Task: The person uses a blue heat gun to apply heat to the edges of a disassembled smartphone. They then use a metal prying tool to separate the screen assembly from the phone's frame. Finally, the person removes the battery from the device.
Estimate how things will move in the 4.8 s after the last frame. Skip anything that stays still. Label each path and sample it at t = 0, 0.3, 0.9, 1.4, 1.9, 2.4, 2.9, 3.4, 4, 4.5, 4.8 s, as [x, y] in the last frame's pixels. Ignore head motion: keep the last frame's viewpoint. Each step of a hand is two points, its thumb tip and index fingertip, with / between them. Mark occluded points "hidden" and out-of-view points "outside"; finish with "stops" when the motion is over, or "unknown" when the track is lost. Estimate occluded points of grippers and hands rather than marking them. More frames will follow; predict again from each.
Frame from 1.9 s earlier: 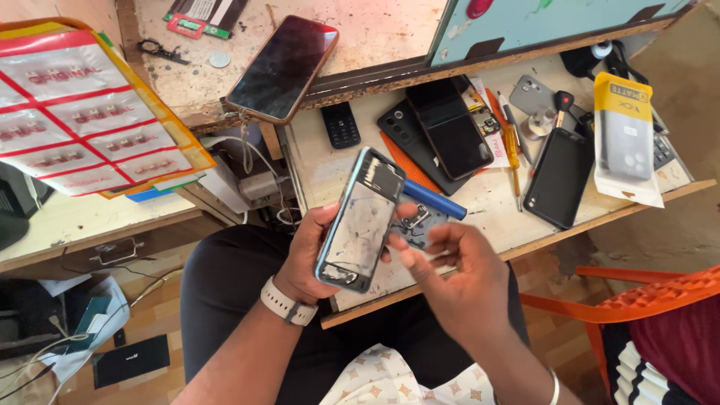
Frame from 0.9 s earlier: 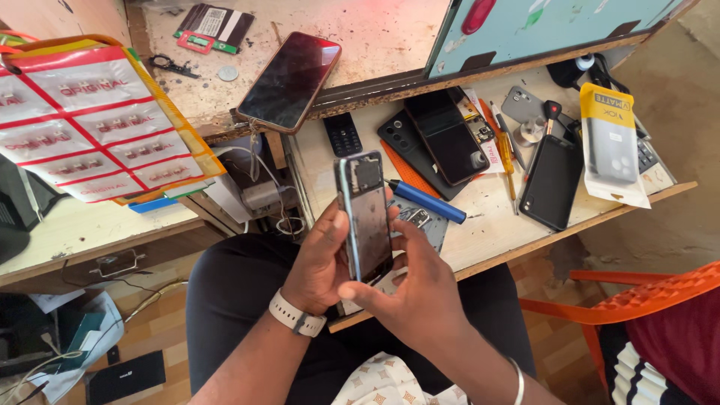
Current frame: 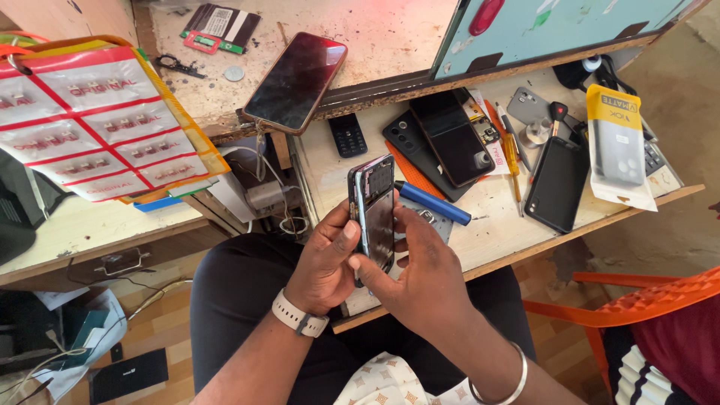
smartphone body with screen and white battery: [362, 223] [358, 221] [370, 235] [376, 239] [373, 240] [372, 248] [358, 193] [360, 199] [363, 199] stops
light blue phone frame housing: [375, 220] [379, 218] [382, 232] [392, 239] [386, 242] [373, 249] [371, 189] [376, 197] stops
left hand: [352, 224]/[378, 192] [348, 220]/[379, 192] [368, 240]/[381, 202] [367, 245]/[380, 202] [367, 239]/[388, 206] [352, 210]/[399, 219] [372, 230]/[368, 194] [380, 235]/[369, 192] [383, 235]/[366, 196] [391, 235]/[367, 203] [392, 234]/[368, 200]
right hand: [353, 264]/[399, 209] [366, 260]/[396, 210] [360, 221]/[409, 157] [370, 206]/[387, 157] [368, 192]/[396, 165] [422, 224]/[412, 191] [383, 258]/[392, 241] [406, 249]/[394, 248] [406, 243]/[397, 252] [407, 245]/[412, 245] [412, 240]/[413, 229]

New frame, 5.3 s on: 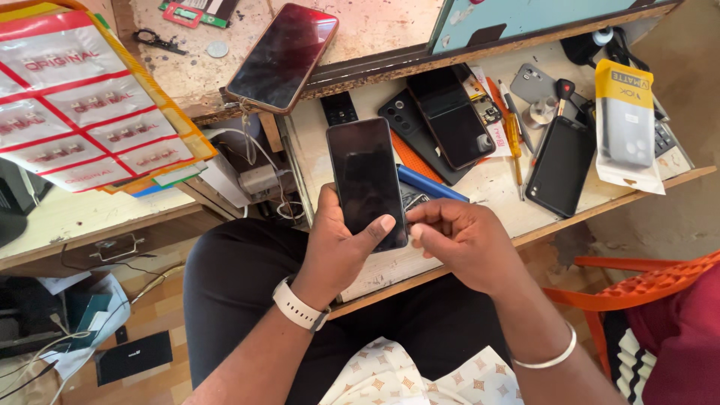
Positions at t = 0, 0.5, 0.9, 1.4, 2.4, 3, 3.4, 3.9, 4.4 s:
smartphone body with screen and white battery: [367, 186] [367, 184] [369, 186] [387, 236] [383, 227] [400, 225] [373, 223] [368, 221] [366, 224]
light blue phone frame housing: [372, 186] [373, 185] [380, 187] [393, 238] [387, 235] [398, 219] [375, 222] [406, 202] [452, 169]
left hand: [389, 218]/[367, 189] [391, 217]/[370, 186] [371, 212]/[375, 180] [360, 249]/[401, 236] [359, 203]/[386, 228] [327, 201]/[399, 243] [323, 195]/[390, 190] [322, 190]/[385, 188] [315, 186]/[384, 184]
right hand: [417, 230]/[410, 221] [439, 215]/[427, 205] [417, 226]/[409, 205] [421, 218]/[457, 180] [358, 291]/[391, 257] [396, 179]/[412, 172] [363, 261]/[410, 199] [413, 246]/[410, 222] [473, 186]/[460, 175]

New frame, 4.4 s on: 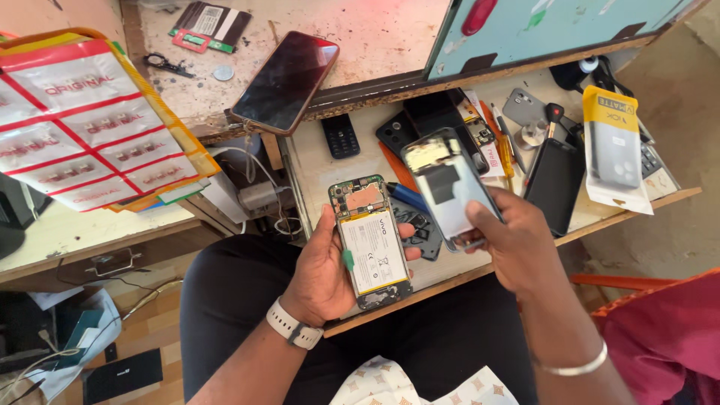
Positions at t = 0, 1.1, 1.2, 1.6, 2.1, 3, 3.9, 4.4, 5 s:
smartphone body with screen and white battery: [370, 242] [379, 255] [379, 255] [380, 254] [382, 254] [393, 274] [398, 281] stops
light blue phone frame housing: [452, 189] [423, 189] stops
left hand: [322, 205]/[387, 204] [355, 228]/[400, 242] [356, 228]/[401, 243] [355, 227]/[400, 240] [355, 224]/[410, 235] [373, 237]/[428, 255] [387, 237]/[432, 266] stops
right hand: [473, 206]/[461, 196] [402, 241]/[406, 228] [400, 241]/[405, 228] [401, 238]/[404, 227] [419, 215]/[427, 202] [440, 228]/[434, 218] [458, 246]/[447, 235] [447, 248]/[440, 239] [447, 249]/[441, 240]

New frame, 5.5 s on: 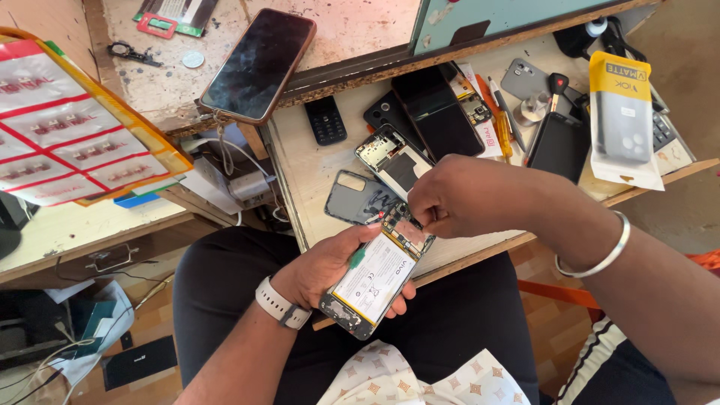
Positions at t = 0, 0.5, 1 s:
smartphone body with screen and white battery: [377, 272] [375, 270] [355, 243]
left hand: [371, 220]/[412, 258] [367, 220]/[410, 252] [327, 211]/[375, 215]

